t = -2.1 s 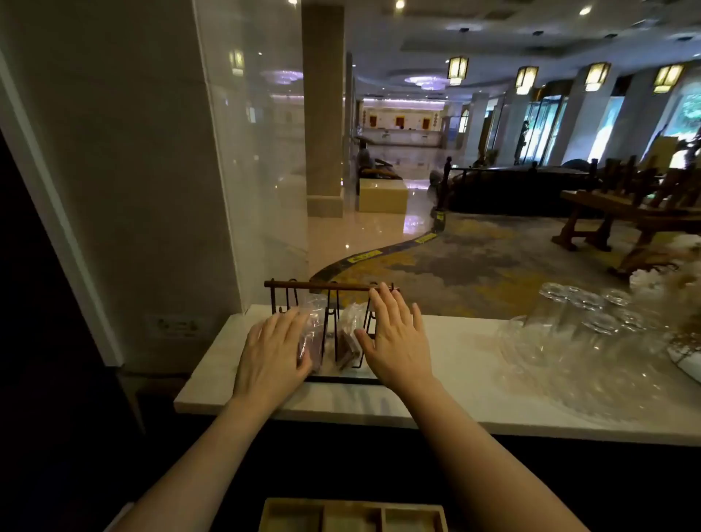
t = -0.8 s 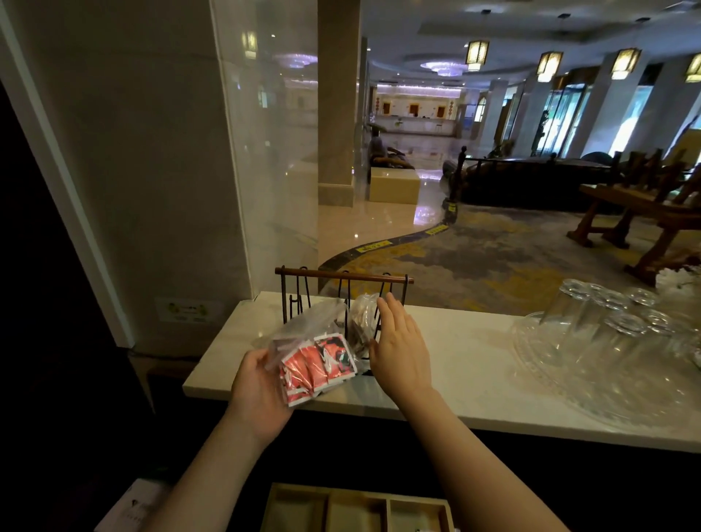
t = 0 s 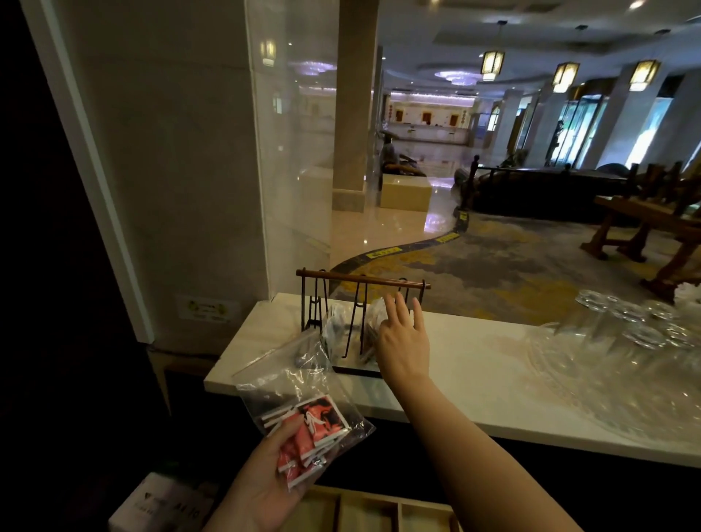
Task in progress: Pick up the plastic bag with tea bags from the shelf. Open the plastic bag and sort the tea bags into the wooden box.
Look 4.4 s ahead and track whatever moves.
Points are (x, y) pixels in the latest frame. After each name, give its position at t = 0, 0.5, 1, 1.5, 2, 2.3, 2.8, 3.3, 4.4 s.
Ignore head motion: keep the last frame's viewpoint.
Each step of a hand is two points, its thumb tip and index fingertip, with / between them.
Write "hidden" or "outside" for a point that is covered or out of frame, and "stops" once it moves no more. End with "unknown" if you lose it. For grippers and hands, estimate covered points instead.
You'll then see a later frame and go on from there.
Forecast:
clear plastic bag of red tea bags: (303, 415) (318, 411) (348, 469) (339, 462) (323, 458) (326, 465) (295, 526) outside outside
clear plastic bag for brown tea bags: (376, 324) (385, 312) (316, 381) (308, 425) (294, 426) (298, 426) (250, 455) outside outside
clear plastic bag for green tea bags: (336, 327) (336, 327) (336, 327) (337, 329) (334, 321) (338, 310) (301, 414) (309, 488) outside
left hand: (312, 419)/(324, 414) (303, 392)/(328, 399) (336, 410)/(350, 401) (302, 419)/(321, 422) (290, 418)/(309, 427) (297, 413)/(323, 428) (260, 424)/(324, 431) (299, 505)/(329, 508) outside
right hand: (377, 335)/(380, 307) (404, 288)/(406, 291) (284, 377)/(300, 382) (329, 346)/(328, 346) (330, 335)/(326, 312) (350, 313)/(343, 288) (316, 489)/(300, 457) (308, 526)/(324, 452) outside

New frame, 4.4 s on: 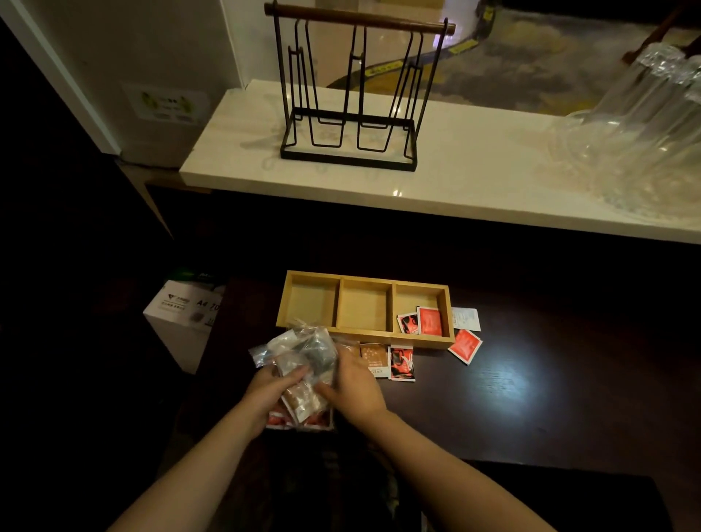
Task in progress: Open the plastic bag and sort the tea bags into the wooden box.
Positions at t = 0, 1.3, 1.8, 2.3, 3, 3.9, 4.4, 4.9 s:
clear plastic bag of red tea bags: (298, 418) (308, 406) stops
clear plastic bag for brown tea bags: (287, 384) (312, 369) stops
clear plastic bag for green tea bags: (308, 356) (349, 368) (363, 376) (361, 372) (361, 379) (361, 381) (361, 364) (357, 369)
left hand: (311, 370)/(304, 362) (334, 360)/(327, 340) (355, 334)/(359, 343) (348, 330)/(358, 334) (343, 331)/(351, 345) (345, 346)/(347, 349) (322, 350)/(326, 355) (336, 336)/(337, 342)
right hand: (312, 384)/(327, 346) (357, 364)/(357, 365) (352, 355)/(347, 350) (346, 350)/(348, 338) (346, 347)/(347, 339) (349, 337)/(350, 344) (402, 332)/(393, 332) (337, 375)/(336, 307)

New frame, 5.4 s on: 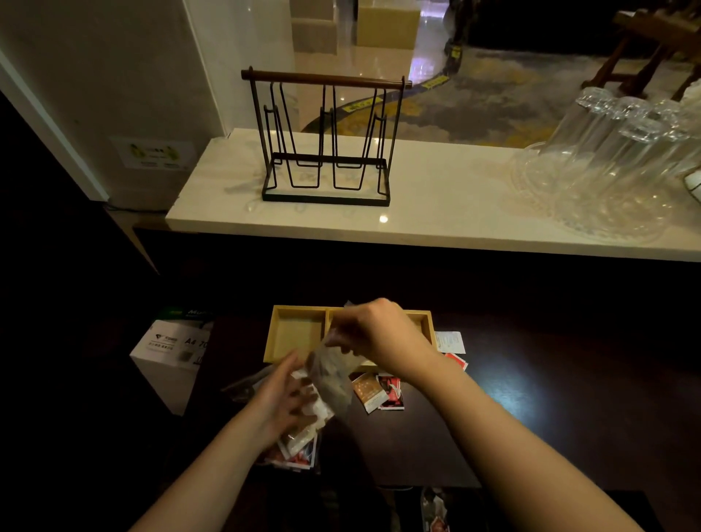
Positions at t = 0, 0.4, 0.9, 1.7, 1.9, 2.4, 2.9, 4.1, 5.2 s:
clear plastic bag for green tea bags: (331, 375) (315, 344) (317, 323) (336, 314) (337, 313) (338, 309) (344, 302) (353, 287) (359, 343)
bunch of green and white tea bags: (332, 384) (292, 359) (301, 328) (346, 323) (347, 323) (356, 328) (363, 330) (356, 326) (356, 326)
left hand: (299, 352)/(317, 363) (284, 345)/(297, 351) (267, 304)/(274, 327) (305, 277)/(297, 297) (305, 272)/(298, 292) (314, 267)/(303, 281) (323, 265)/(308, 279) (329, 255)/(316, 269) (295, 362)/(295, 354)
right hand: (324, 332)/(332, 335) (353, 305)/(353, 303) (364, 310)/(363, 310) (373, 322)/(369, 319) (373, 319)/(369, 318) (370, 318)/(368, 316) (369, 321)/(366, 316) (371, 318)/(369, 309) (398, 322)/(396, 327)

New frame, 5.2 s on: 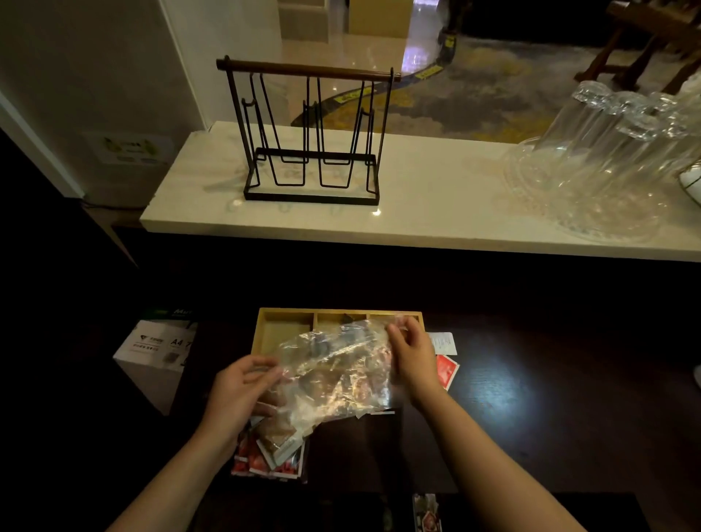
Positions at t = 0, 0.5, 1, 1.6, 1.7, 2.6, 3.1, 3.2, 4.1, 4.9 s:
clear plastic bag for brown tea bags: (278, 428) (278, 428) (272, 410) (277, 419) (280, 424) (299, 428) (299, 414) (294, 420) (305, 427) (233, 356)
clear plastic bag for green tea bags: (337, 371) (417, 433) (425, 452) stops
bunch of brown and white tea bags: hidden hidden hidden hidden hidden hidden hidden hidden (317, 419) (233, 349)
left hand: (279, 371)/(280, 363) (238, 385)/(218, 367) (233, 366)/(234, 374) (290, 382)/(299, 382) (294, 388)/(306, 384) (300, 371)/(304, 390) (282, 366)/(273, 385) (283, 364)/(275, 383) (267, 361)/(276, 371) (195, 343)/(206, 349)
right hand: (387, 326)/(386, 332) (469, 394)/(472, 402) (448, 380)/(454, 369) (279, 368)/(296, 374) (282, 371)/(299, 376) (303, 380)/(307, 386) (322, 366)/(324, 352) (287, 407)/(292, 374) (295, 381)/(300, 376) (294, 303)/(292, 292)

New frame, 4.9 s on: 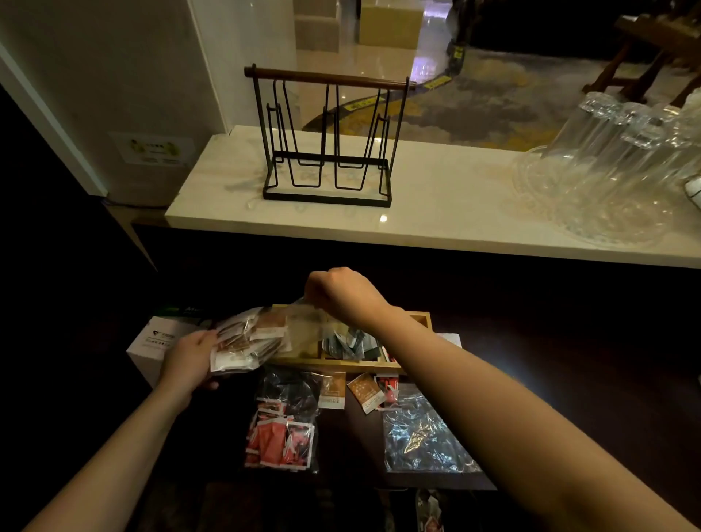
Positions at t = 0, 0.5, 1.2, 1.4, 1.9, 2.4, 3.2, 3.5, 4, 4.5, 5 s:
clear plastic bag for brown tea bags: (261, 336) (252, 330) (257, 326) (258, 320) (267, 318) (267, 311) (277, 306) (271, 295) (263, 300) (264, 294) (264, 308)
bunch of brown and white tea bags: (250, 340) (236, 329) (248, 324) (252, 318) (286, 323) (286, 319) (293, 324) (297, 323) (295, 325) (298, 323) (295, 328)
left hand: (213, 333)/(223, 340) (196, 306)/(197, 333) (200, 299)/(190, 316) (205, 290)/(195, 311) (215, 283)/(210, 303) (218, 269)/(227, 277) (239, 264)/(246, 268) (232, 259)/(238, 266) (219, 261)/(227, 272) (208, 260)/(217, 270) (205, 277)/(218, 291)
right hand: (309, 297)/(307, 287) (314, 310)/(310, 305) (318, 311)/(314, 306) (319, 314)/(315, 308) (319, 317)/(318, 314) (317, 318)/(317, 314) (317, 319)/(318, 318) (316, 319)/(316, 316) (310, 323)/(310, 318) (323, 306)/(321, 303) (325, 308)/(317, 301)

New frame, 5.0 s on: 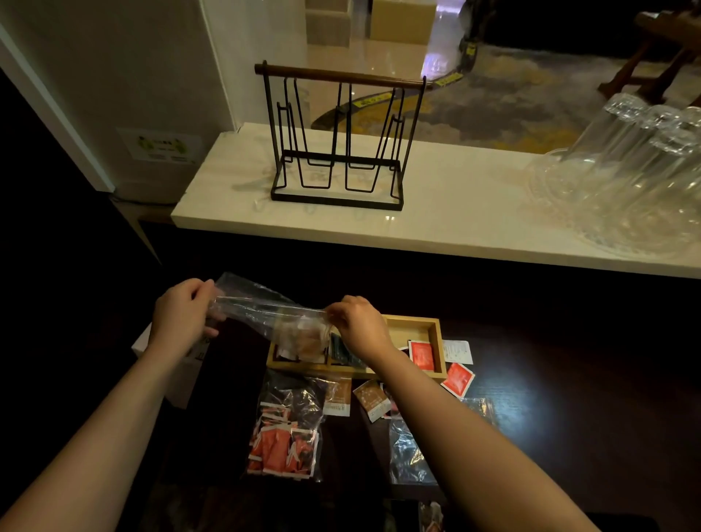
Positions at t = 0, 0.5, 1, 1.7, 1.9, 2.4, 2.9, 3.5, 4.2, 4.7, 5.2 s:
clear plastic bag of red tea bags: (286, 430) (286, 430) (286, 430) (286, 430) (286, 430) (286, 430) (286, 430) (286, 430) (284, 432) (289, 397) (333, 363)
clear plastic bag for brown tea bags: (269, 313) (276, 311) (308, 290) (320, 285) (337, 273) (408, 301) (460, 419) (449, 446) stops
left hand: (211, 280)/(224, 295) (214, 342)/(220, 339) (291, 340)/(290, 328) (293, 325)/(308, 323) (297, 331)/(303, 319) (299, 329)/(298, 316) (305, 344)/(311, 320) (279, 412)/(306, 390) (282, 406)/(300, 395) (236, 375)/(251, 373) (292, 354)/(300, 345)
right hand: (332, 314)/(324, 306) (329, 316)/(321, 312) (330, 320)/(321, 311) (322, 321)/(313, 314) (326, 316)/(317, 306) (445, 334)/(434, 331) (519, 439)/(502, 423) (470, 465)/(454, 425) (288, 455)/(278, 423) (306, 396)/(305, 373) (367, 370)/(351, 354)

